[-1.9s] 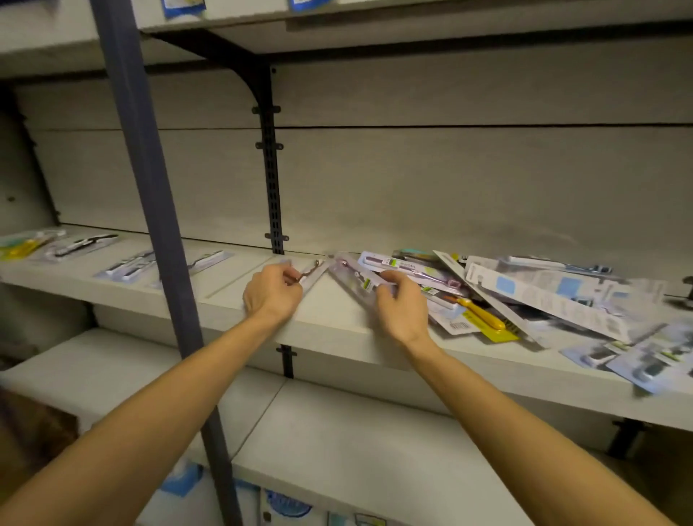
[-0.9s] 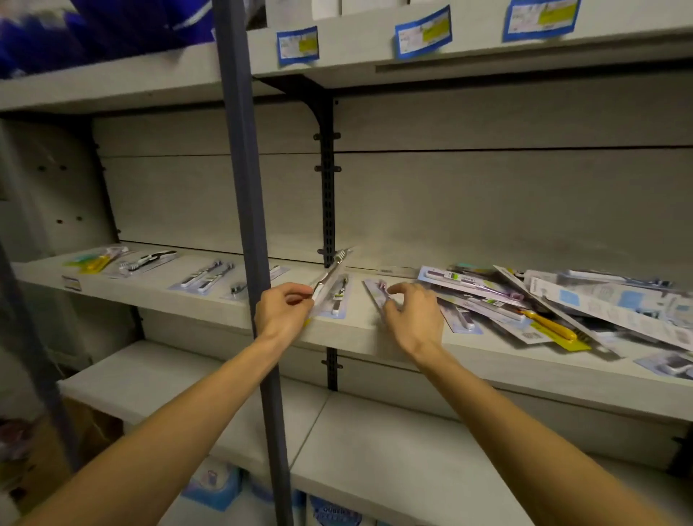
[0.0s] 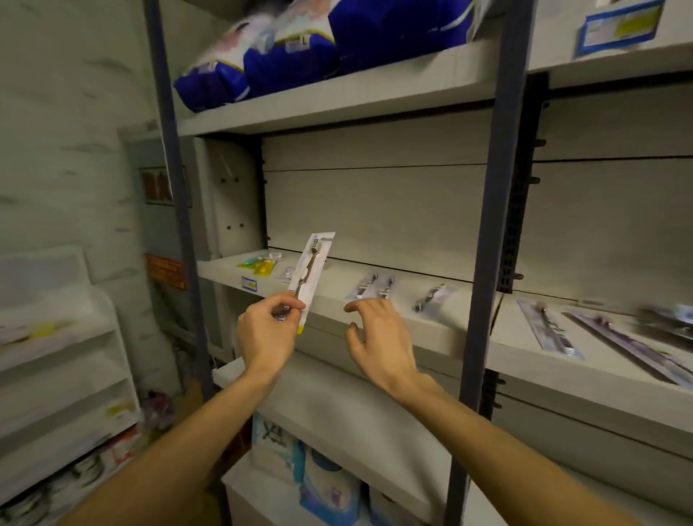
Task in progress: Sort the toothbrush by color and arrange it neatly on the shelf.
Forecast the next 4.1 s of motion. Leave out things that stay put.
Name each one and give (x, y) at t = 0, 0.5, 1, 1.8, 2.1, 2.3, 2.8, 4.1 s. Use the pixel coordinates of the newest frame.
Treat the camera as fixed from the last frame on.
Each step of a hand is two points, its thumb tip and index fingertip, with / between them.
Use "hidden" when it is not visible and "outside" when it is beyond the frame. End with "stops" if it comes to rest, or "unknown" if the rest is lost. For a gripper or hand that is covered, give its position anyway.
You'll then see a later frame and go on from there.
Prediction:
bronze toothbrush in white and yellow pack: (307, 278) (314, 264) (317, 264) (315, 273) stops
left hand: (299, 308)/(305, 304) (303, 269)/(307, 271) (318, 271)/(318, 264) (484, 342)/(490, 320) (667, 406)/(655, 383) outside outside outside
right hand: (353, 326)/(347, 309) (339, 271)/(340, 263) (357, 262)/(359, 255) (570, 361)/(603, 331) outside outside outside outside

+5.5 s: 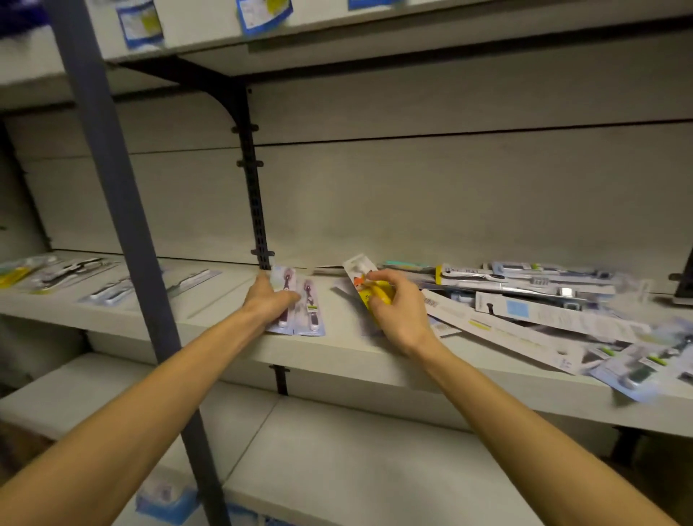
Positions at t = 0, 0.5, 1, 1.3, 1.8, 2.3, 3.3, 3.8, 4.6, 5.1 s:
yellow children's toothbrush in fox pack: (368, 284) (376, 262) (373, 257) (373, 255) (367, 242) (272, 250) outside (59, 256) (22, 249) (11, 263)
black-and-white toothbrush in white and yellow pack: (328, 269) (328, 269) (340, 267) (339, 260) (284, 231) (220, 262) outside (26, 265) (60, 271) (60, 271)
left hand: (297, 298)/(274, 277) (316, 279)/(315, 264) (319, 270)/(321, 267) (314, 254)/(314, 256) (252, 249)/(247, 249) (217, 306)/(210, 286) outside (10, 264)/(4, 289) (5, 267)/(8, 265) (3, 263)/(11, 259)
right hand: (367, 291)/(367, 278) (380, 269)/(377, 255) (377, 273)/(372, 254) (377, 271)/(373, 253) (371, 267)/(370, 244) (282, 280)/(292, 245) outside (64, 265)/(67, 252) (15, 254)/(26, 250) (9, 264)/(18, 272)

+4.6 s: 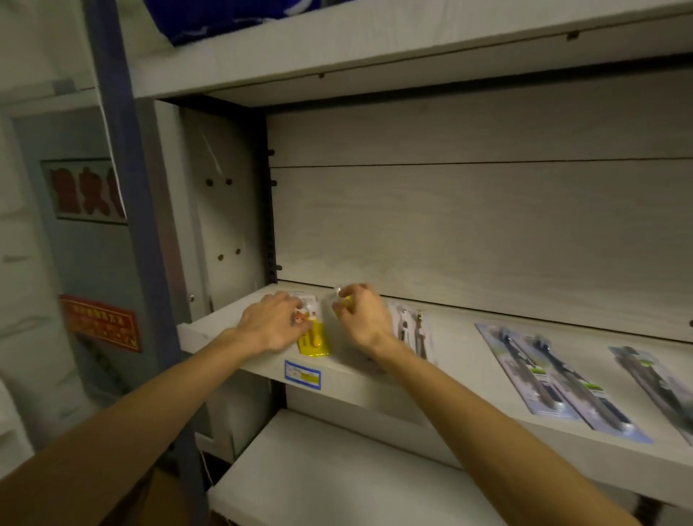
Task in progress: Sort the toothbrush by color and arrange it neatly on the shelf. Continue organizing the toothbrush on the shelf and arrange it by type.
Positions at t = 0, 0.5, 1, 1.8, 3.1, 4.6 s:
yellow children's toothbrush in fox pack: (343, 297) (307, 313) hidden hidden hidden hidden
left hand: (312, 320)/(300, 314) (283, 308)/(280, 301) (333, 317)/(326, 295) unknown
right hand: (338, 304)/(340, 297) (305, 314)/(310, 325) (369, 333)/(380, 307) unknown

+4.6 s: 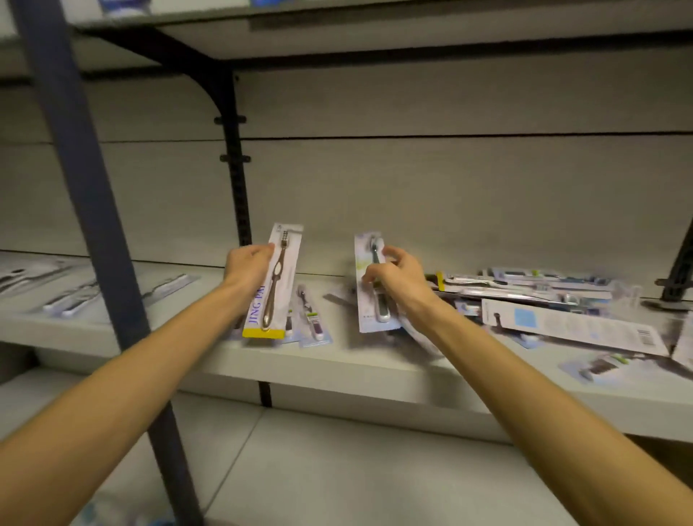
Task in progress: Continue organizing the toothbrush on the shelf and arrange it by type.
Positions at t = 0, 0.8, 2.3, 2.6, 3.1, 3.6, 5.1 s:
bronze toothbrush in white and yellow pack: (275, 281) (194, 302) outside outside outside outside hidden
dark green toothbrush in pale blue pack: (375, 282) (277, 273) (133, 298) (143, 296) (143, 296) (143, 296) hidden
left hand: (274, 246)/(280, 258) (196, 266)/(209, 273) (34, 256)/(36, 268) outside/(0, 260) outside (6, 250)/(5, 253) (240, 384)/(264, 348)
right hand: (370, 280)/(381, 254) (264, 277)/(283, 243) (104, 279)/(120, 285) (34, 265)/(52, 253) (11, 270)/(36, 263) (18, 267)/(41, 258) (327, 427)/(365, 378)

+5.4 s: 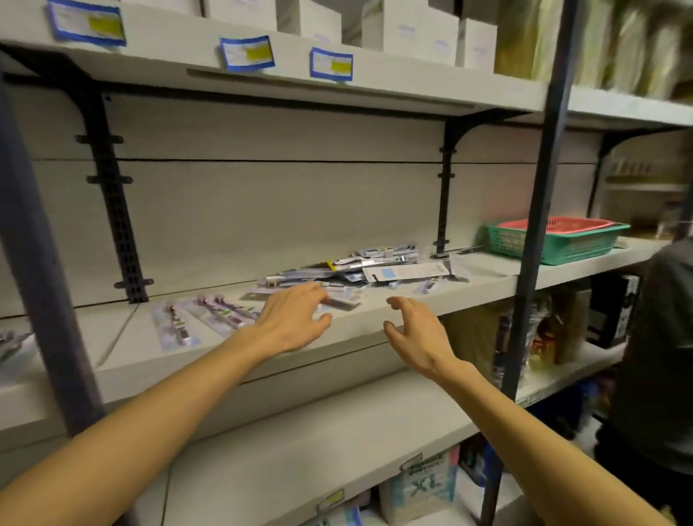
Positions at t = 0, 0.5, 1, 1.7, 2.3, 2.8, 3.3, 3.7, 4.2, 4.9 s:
black-and-white toothbrush in white and yellow pack: (363, 261) (363, 261) (367, 264) (350, 250) (242, 233) (72, 250) outside outside outside outside
dark green toothbrush in pale blue pack: hidden hidden (384, 267) (378, 251) (305, 241) (170, 242) outside outside outside outside
left hand: (331, 312)/(331, 299) (364, 256)/(362, 251) (359, 259)/(348, 263) (344, 253)/(337, 242) (251, 246)/(232, 247) (98, 289)/(66, 293) outside outside outside outside
right hand: (385, 320)/(389, 296) (408, 261)/(409, 248) (399, 262)/(403, 261) (403, 250)/(404, 242) (330, 248)/(340, 242) (197, 280)/(217, 270) outside outside outside outside

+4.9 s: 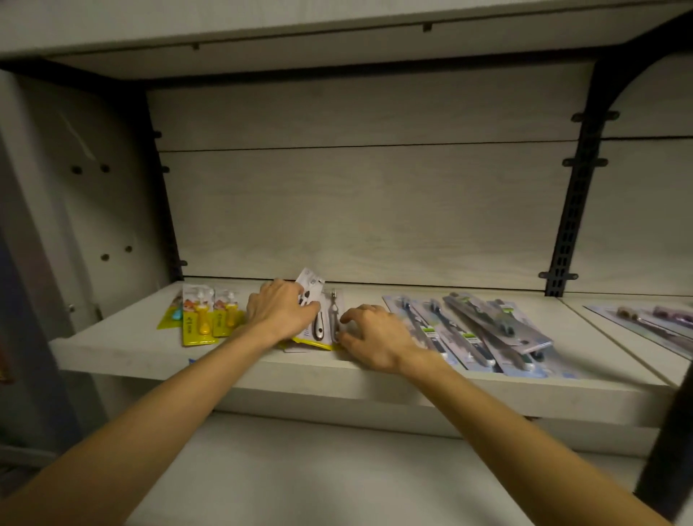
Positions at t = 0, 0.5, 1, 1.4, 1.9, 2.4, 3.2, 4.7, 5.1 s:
black-and-white toothbrush in white and yellow pack: (311, 308) (310, 311) (320, 319) (320, 319) hidden hidden hidden hidden hidden
left hand: (315, 300)/(301, 297) (316, 301)/(299, 287) (472, 353)/(437, 314) outside outside outside outside outside outside
right hand: (338, 332)/(346, 327) (343, 320)/(349, 309) (516, 358)/(514, 296) outside outside outside outside outside outside

